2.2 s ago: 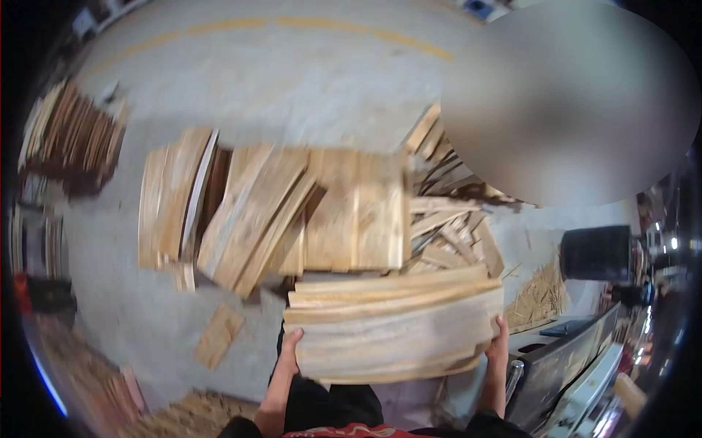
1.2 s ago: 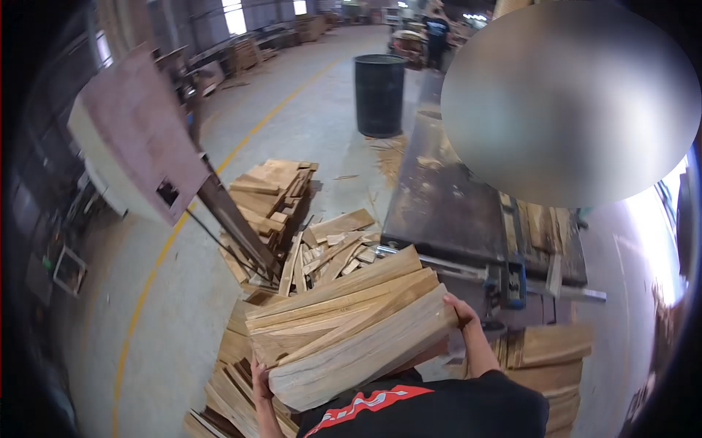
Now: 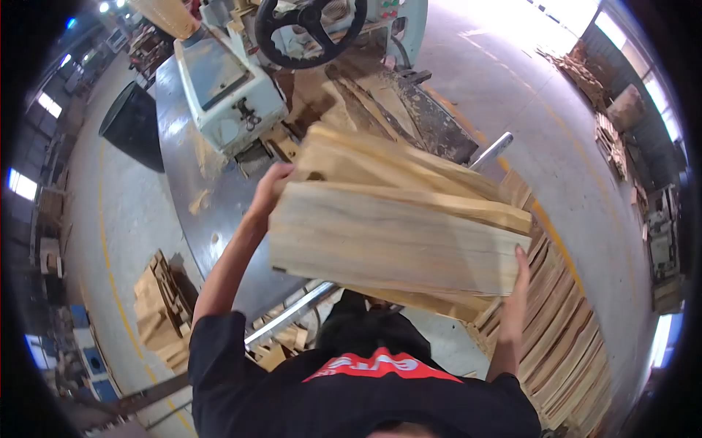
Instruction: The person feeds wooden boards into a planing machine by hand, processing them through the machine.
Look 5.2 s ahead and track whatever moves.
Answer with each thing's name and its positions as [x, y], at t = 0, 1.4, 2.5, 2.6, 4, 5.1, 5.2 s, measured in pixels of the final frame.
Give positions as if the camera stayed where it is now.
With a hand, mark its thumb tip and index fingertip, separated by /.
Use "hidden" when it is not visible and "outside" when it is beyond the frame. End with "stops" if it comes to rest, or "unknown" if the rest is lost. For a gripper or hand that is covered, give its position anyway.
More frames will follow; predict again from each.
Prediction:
stack of wooden boards: [400, 214] [371, 160] [380, 169] stops
greyish weathered board: [397, 239] [327, 215] [278, 248] [281, 236] [262, 187] [251, 204] [255, 219]
left hand: [287, 161]/[304, 169] [329, 233]/[305, 211] [330, 311]/[285, 280] [334, 297]/[293, 269] [300, 248]/[268, 216] [260, 244]/[264, 236] [265, 261]/[268, 254]
right hand: [520, 245]/[509, 238] [384, 261]/[385, 201] [327, 287]/[328, 264] [323, 287]/[317, 265] [282, 233]/[277, 211] [277, 216]/[297, 216] [282, 233]/[301, 232]

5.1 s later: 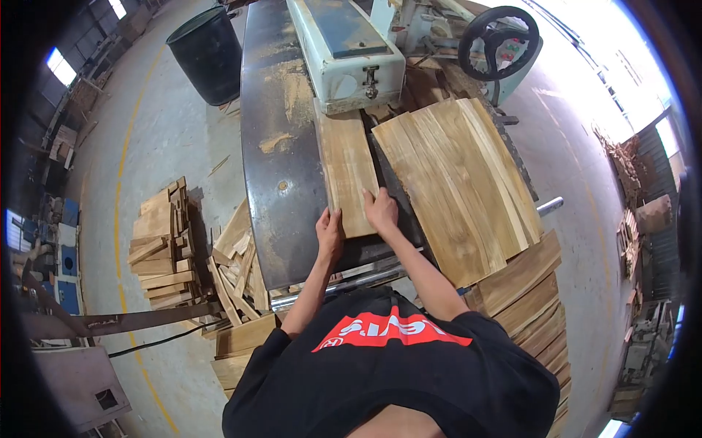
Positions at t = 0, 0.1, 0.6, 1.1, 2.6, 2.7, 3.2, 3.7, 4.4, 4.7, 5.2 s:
greyish weathered board: [348, 166] [348, 183] [300, 203] [288, 184] [222, 261] [222, 261] hidden hidden hidden hidden hidden
narrow board with dark knot: hidden hidden hidden hidden hidden hidden [418, 189] [386, 209] [339, 227] [268, 242] [249, 262]
orange-brown board: hidden hidden hidden hidden hidden hidden hidden hidden [444, 206] [444, 206] [442, 189]
left hand: [339, 209]/[342, 203] [339, 228]/[341, 222] [301, 241]/[300, 241] [326, 263]/[296, 222] [247, 291]/[230, 292] [259, 299]/[248, 304] [236, 263]/[237, 261] [366, 265]/[355, 244] [317, 268]/[326, 266] [260, 287]/[267, 285] [195, 279]/[191, 280]
right hand: [364, 189]/[379, 197] [365, 207]/[380, 213] [327, 250]/[337, 229] [365, 266]/[363, 251] [372, 248]/[370, 244] [373, 247]/[372, 243] [422, 232]/[462, 184] [377, 238]/[400, 200] [365, 220]/[363, 215] [439, 227]/[470, 194] [433, 213]/[446, 195]

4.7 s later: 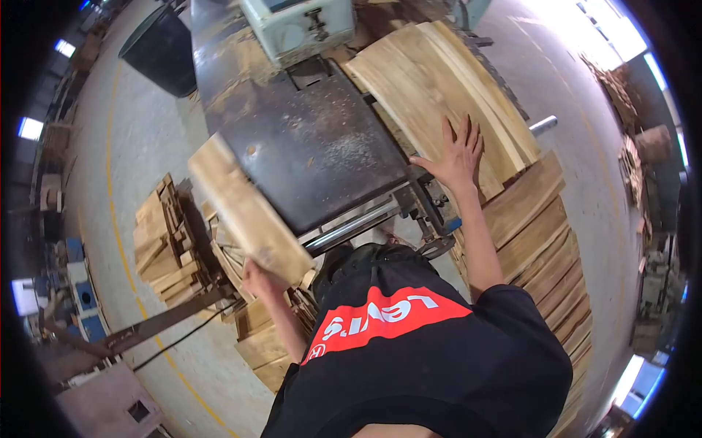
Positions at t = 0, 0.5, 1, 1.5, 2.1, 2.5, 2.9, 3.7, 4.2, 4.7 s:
narrow board with dark knot: [248, 210] [232, 236] stops
orange-brown board: [408, 109] [401, 107] [325, 166] [336, 122] [321, 84] [317, 84] [313, 79] hidden hidden hidden
wide knotted board with pale edges: hidden [439, 109] [439, 109] [439, 109] [439, 109] [439, 109] [440, 105] [359, 112] [324, 150] [330, 123]
left hand: [249, 257]/[256, 254] [187, 266]/[186, 269] [367, 239]/[326, 195] [379, 220]/[350, 174] [345, 152]/[322, 114] [338, 141]/[305, 109] [337, 158]/[302, 131] [378, 246]/[333, 189] [364, 240]/[319, 200] [361, 210]/[329, 170]
right hand: [419, 156]/[447, 115] [407, 140]/[420, 121] [349, 156]/[337, 161] [363, 185]/[361, 164] [327, 117]/[329, 103] [317, 104]/[318, 90] [450, 114]/[483, 101] [390, 125]/[396, 111] [352, 132]/[355, 123] [365, 180]/[363, 159]

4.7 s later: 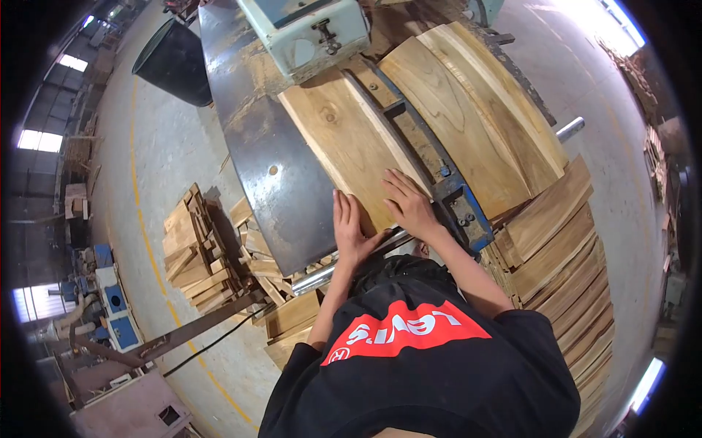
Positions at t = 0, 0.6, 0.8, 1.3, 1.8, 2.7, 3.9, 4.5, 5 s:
wide knotted board with pale edges: [349, 148] [321, 104] [315, 101] [300, 92] [300, 92] [300, 92] [300, 92] hidden hidden
tan wavy-grained board: [458, 123] [458, 123] [458, 123] [458, 123] [430, 120] [359, 182] [333, 107] [318, 114] [318, 114]
narrow pale board: hidden hidden hidden hidden hidden hidden hidden [500, 118] [389, 193]
left hand: [385, 231]/[352, 193] [353, 171]/[316, 139] [345, 158]/[308, 126] [327, 135]/[291, 122] [331, 159]/[311, 149] [391, 272]/[366, 223] [350, 153]/[319, 131] [347, 150]/[321, 135] [426, 286]/[376, 218]
right hand: [389, 202]/[386, 181] [343, 129]/[344, 122] [334, 122]/[335, 111] [477, 161]/[507, 144] [471, 173]/[482, 167] [402, 204]/[410, 189] [329, 121]/[327, 112] [491, 144]/[511, 115] [414, 179]/[383, 183]

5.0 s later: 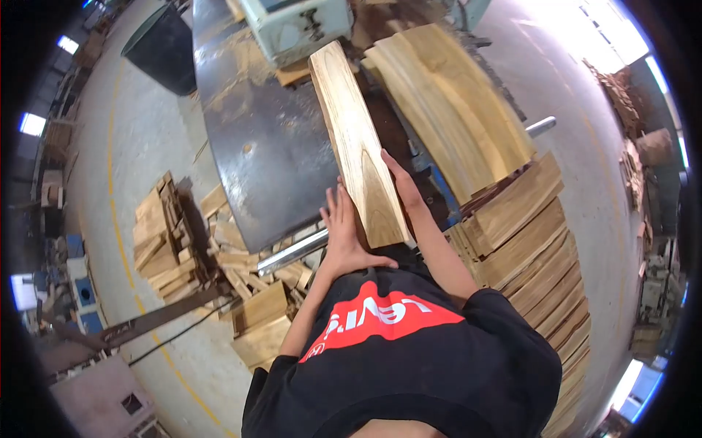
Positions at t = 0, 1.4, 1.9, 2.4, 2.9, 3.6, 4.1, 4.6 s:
narrow pale board: [356, 142] [325, 83] [315, 76] [315, 76] hidden hidden hidden hidden
pale board with large knot: [466, 99] [466, 99] [465, 84] [444, 89] [350, 154] [315, 174] [200, 248] [228, 243]
wide light streaked board: hidden hidden hidden hidden hidden hidden [452, 100] [427, 91]
left hand: [394, 259]/[344, 187] [344, 143]/[315, 107] [331, 117]/[302, 96] [340, 148]/[325, 132] [309, 169]/[324, 167] [287, 191]/[298, 185] [186, 255]/[192, 252] [187, 240]/[187, 240]
right hand: [383, 151]/[352, 156] [328, 112]/[328, 102] [465, 133]/[494, 98] [466, 115]/[454, 115] [390, 147]/[360, 149] [352, 194]/[350, 172] [444, 160]/[483, 116] [444, 144]/[463, 116]

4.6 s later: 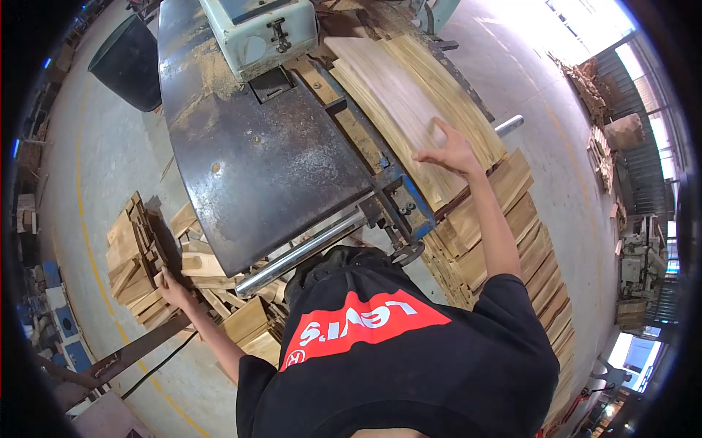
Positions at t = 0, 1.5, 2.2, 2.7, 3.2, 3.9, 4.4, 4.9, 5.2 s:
wide light streaked board: [397, 101] [312, 182] [298, 154] [279, 115] [271, 97] [258, 88] hidden hidden hidden
wide golden board: hidden [416, 116] [416, 116] [416, 116] [416, 116] [420, 98] [319, 167] [271, 185] [304, 163]
left hand: [163, 267]/[163, 267] [340, 242]/[302, 205] [332, 236]/[296, 198] [306, 181]/[268, 147] [280, 147]/[249, 129] [283, 157]/[267, 147] [306, 229]/[305, 213] [293, 238]/[271, 219] [341, 274]/[300, 211]
right hand: [416, 155]/[434, 124] [346, 183]/[321, 188] [334, 194]/[329, 175] [301, 140]/[299, 133] [317, 115]/[325, 99] [402, 111]/[411, 99] [349, 134]/[314, 146] [286, 198]/[285, 182] [321, 180]/[314, 165]

